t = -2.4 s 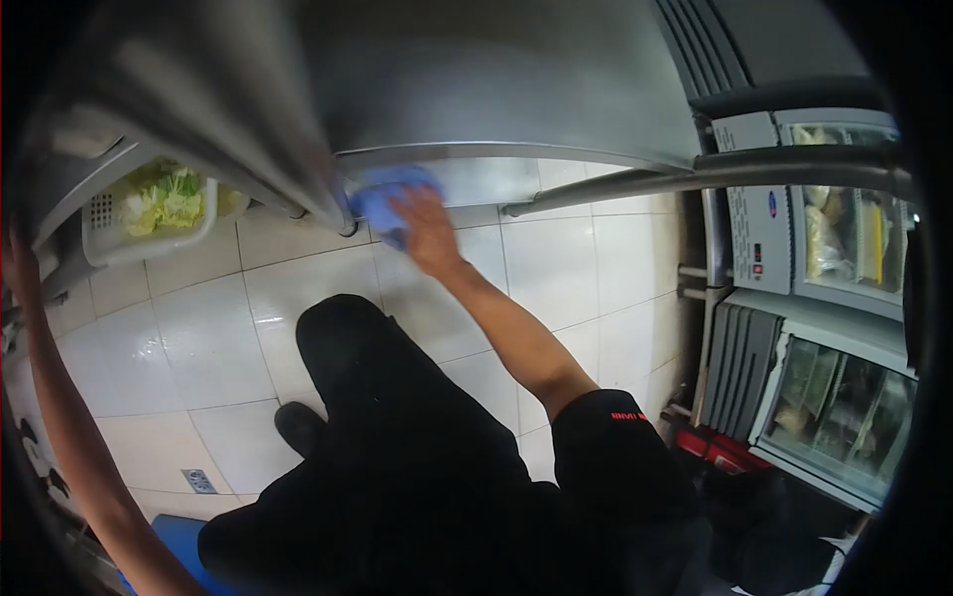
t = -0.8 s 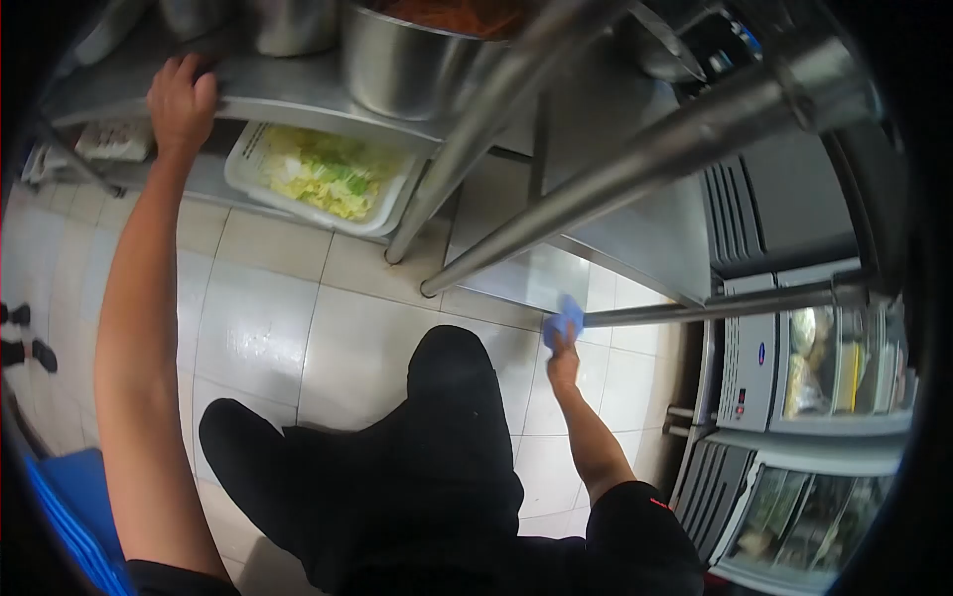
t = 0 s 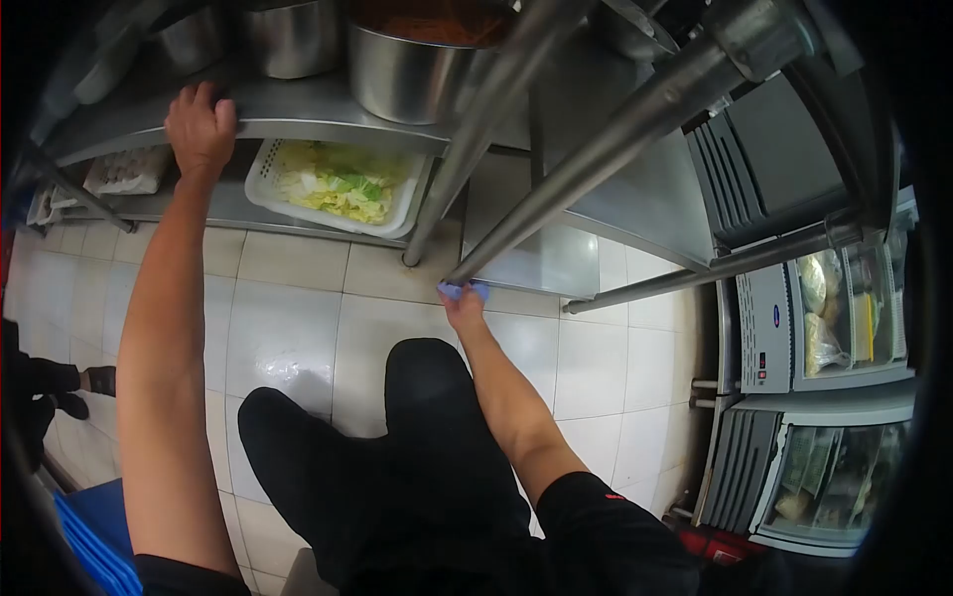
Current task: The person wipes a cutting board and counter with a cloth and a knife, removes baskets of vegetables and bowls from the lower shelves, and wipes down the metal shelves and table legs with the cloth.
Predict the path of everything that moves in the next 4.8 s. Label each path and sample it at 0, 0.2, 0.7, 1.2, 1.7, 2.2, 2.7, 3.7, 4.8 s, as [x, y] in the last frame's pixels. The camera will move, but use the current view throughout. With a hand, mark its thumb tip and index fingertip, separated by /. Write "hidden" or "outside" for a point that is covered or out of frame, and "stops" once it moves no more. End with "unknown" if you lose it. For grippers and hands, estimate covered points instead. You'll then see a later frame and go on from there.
blue cleaning cloth: [462, 291] [460, 284] [497, 187] [395, 269] [393, 273] [390, 252] [552, 349] [583, 273] [622, 323]
left hand: [222, 95]/[211, 78] [221, 96]/[211, 83] [216, 100]/[212, 88] [217, 98]/[214, 92] [214, 106]/[212, 98] [211, 121]/[208, 110] [214, 107]/[217, 83] [589, 118]/[551, 110] [623, 135]/[592, 151]
right hand: [471, 280]/[459, 272] [483, 262]/[464, 252] [529, 212]/[536, 168] [407, 271]/[422, 250] [408, 272]/[414, 260] [382, 264]/[371, 254] [570, 329]/[566, 316] [565, 269]/[575, 260] [616, 303]/[636, 290]

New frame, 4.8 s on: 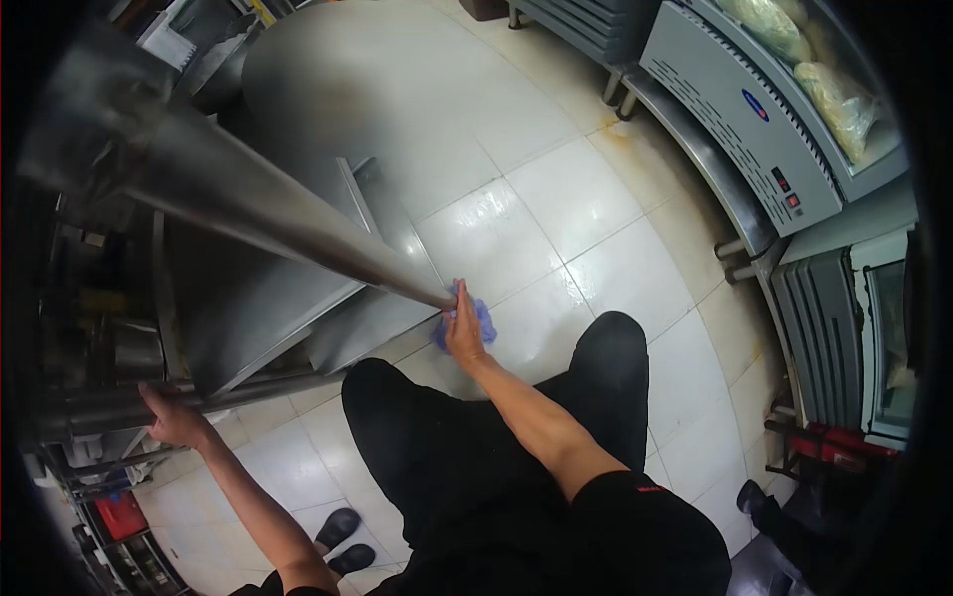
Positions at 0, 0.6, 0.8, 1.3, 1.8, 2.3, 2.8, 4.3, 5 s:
blue cleaning cloth: [471, 325] [419, 262] [446, 231] [254, 501] [242, 383] [448, 303] [399, 133] [268, 90] [249, 297]
left hand: [142, 378]/[160, 380] [141, 381]/[150, 383] [146, 386]/[147, 386] [190, 466]/[192, 424] [237, 373]/[223, 379] [488, 312]/[468, 292] [319, 243]/[238, 288] [199, 212]/[194, 219] [211, 288]/[203, 258]
right hand: [450, 307]/[463, 275] [379, 295]/[368, 274] [435, 297]/[402, 286] [269, 403]/[227, 329] [101, 179]/[171, 187] [316, 102]/[254, 162] [353, 161]/[352, 118] [263, 143]/[261, 134] [247, 266]/[241, 280]

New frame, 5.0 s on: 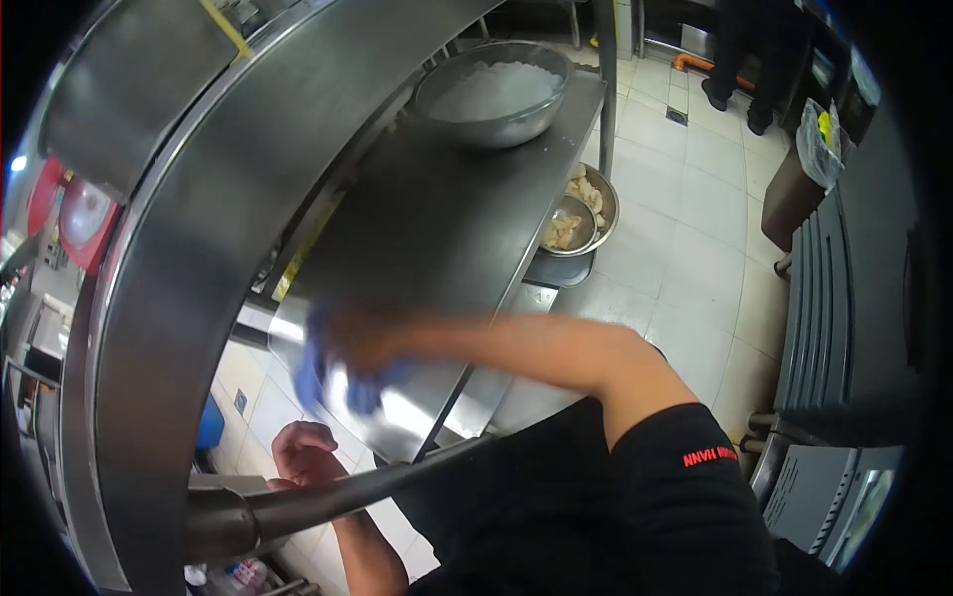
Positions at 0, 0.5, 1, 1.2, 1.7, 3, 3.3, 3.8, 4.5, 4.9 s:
blue cleaning cloth: [340, 370] [561, 298] [497, 309] [592, 311] [572, 307] [550, 334] [444, 286] [436, 288] [470, 189] [533, 64]
steel bowl of ice: [493, 97] [493, 97] [493, 97] [493, 97] [493, 97] [493, 97] [493, 97] [480, 105] [327, 322] [327, 339]
tray with nested steel bowls of food pieces: [573, 218] [573, 218] [573, 218] [573, 218] [551, 216] [565, 217] stops
left hand: [285, 484]/[299, 421] [285, 424]/[310, 375] [340, 371]/[341, 340] [336, 369]/[338, 340] [334, 367]/[337, 343] [351, 340]/[352, 331] [376, 212]/[381, 206] [424, 140]/[417, 133] [252, 369]/[258, 355] [248, 387]/[257, 375]
right hand: [355, 351]/[348, 343] [514, 333]/[520, 305] [498, 320]/[495, 306] [584, 303]/[589, 301] [553, 272]/[561, 272] [558, 338]/[544, 330] [440, 341]/[418, 321] [414, 341]/[409, 327] [465, 232]/[455, 220] [500, 77]/[510, 70]

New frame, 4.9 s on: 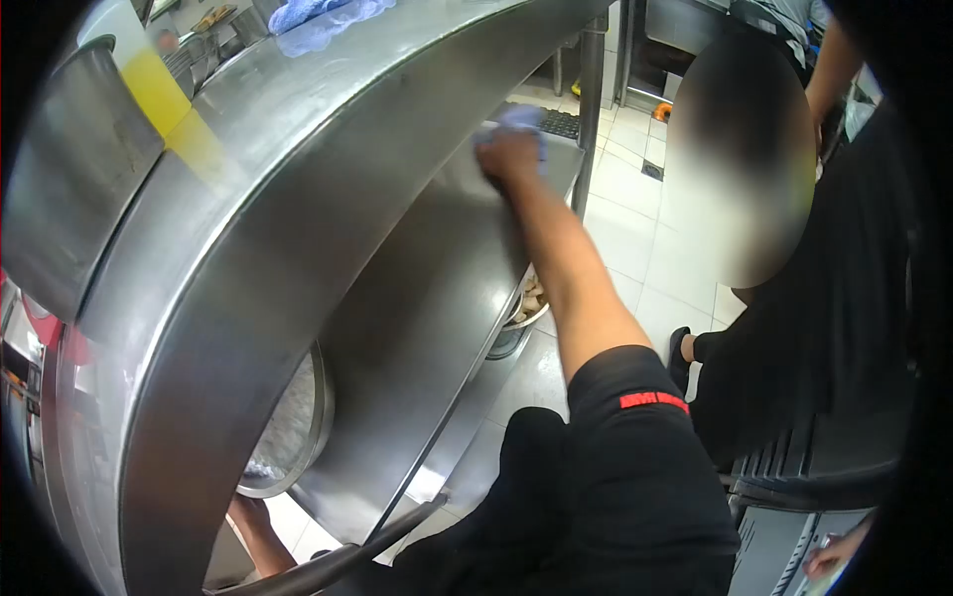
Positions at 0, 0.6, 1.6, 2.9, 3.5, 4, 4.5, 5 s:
blue cleaning cloth: [517, 131] [444, 421] [573, 168] [521, 204] [505, 276] [597, 66] [580, 246] [586, 253]
steel bowl of ice: [289, 420] [348, 272] [369, 243] stops
left hand: [212, 458]/[220, 444] [278, 322]/[285, 308] [252, 577]/[245, 518] [278, 586]/[268, 534] [265, 576]/[269, 543] [271, 587]/[277, 551] [277, 590]/[274, 546] outside/[274, 568]
right hand: [480, 144]/[492, 135] [429, 414]/[462, 370] [540, 187]/[551, 166] [514, 236]/[505, 209] [530, 275]/[515, 260] [609, 62]/[618, 45] [575, 240]/[576, 235] [574, 247]/[571, 234]

